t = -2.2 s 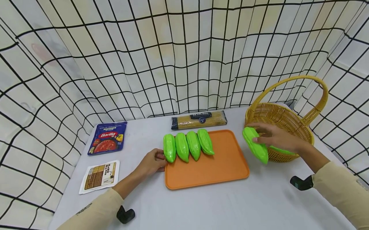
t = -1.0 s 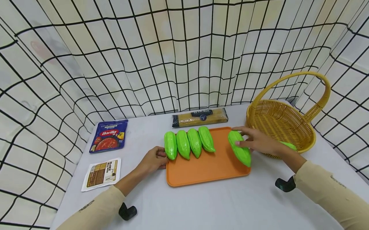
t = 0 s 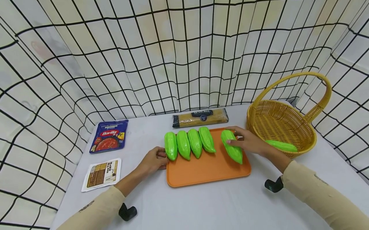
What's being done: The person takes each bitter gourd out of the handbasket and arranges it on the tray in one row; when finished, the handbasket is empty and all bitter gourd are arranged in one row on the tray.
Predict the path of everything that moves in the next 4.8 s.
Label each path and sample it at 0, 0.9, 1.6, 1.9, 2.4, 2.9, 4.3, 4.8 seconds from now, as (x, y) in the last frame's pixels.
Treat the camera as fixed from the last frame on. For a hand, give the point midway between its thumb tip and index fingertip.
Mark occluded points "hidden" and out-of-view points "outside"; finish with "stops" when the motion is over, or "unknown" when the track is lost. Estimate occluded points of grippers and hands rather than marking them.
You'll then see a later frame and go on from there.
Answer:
green bitter gourd: (232, 146) (227, 140) (224, 138) (222, 137) (218, 139) stops
right hand: (218, 135) (213, 128) (210, 127) (209, 126) (206, 128) (207, 128) (212, 127) (218, 130)

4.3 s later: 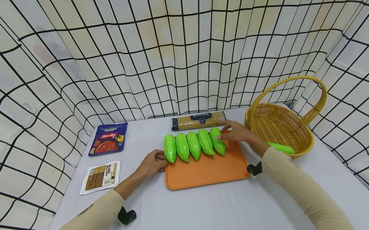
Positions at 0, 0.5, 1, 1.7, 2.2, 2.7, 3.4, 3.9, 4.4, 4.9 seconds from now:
green bitter gourd: (281, 148) (281, 148) (281, 148) (281, 148) (281, 148) (278, 142) (280, 134) (280, 133) (281, 132) (279, 134)
right hand: (210, 130) (217, 132) (235, 135) (254, 128) (252, 135) (252, 126) (255, 122) (261, 123) (264, 124) (269, 127)

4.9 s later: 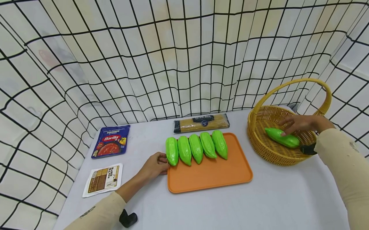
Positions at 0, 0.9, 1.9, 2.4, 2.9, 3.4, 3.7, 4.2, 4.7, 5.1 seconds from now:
green bitter gourd: (283, 137) (282, 139) (280, 136) (277, 129) (276, 125) (276, 126) (275, 131) (266, 138) (251, 145) (243, 148)
right hand: (272, 129) (275, 139) (271, 132) (271, 127) (271, 120) (272, 118) (269, 118) (257, 124) (239, 131) (229, 134)

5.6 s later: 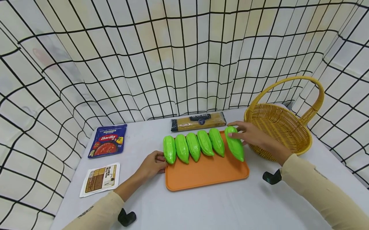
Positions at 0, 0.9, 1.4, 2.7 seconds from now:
green bitter gourd: (235, 143) (228, 137) stops

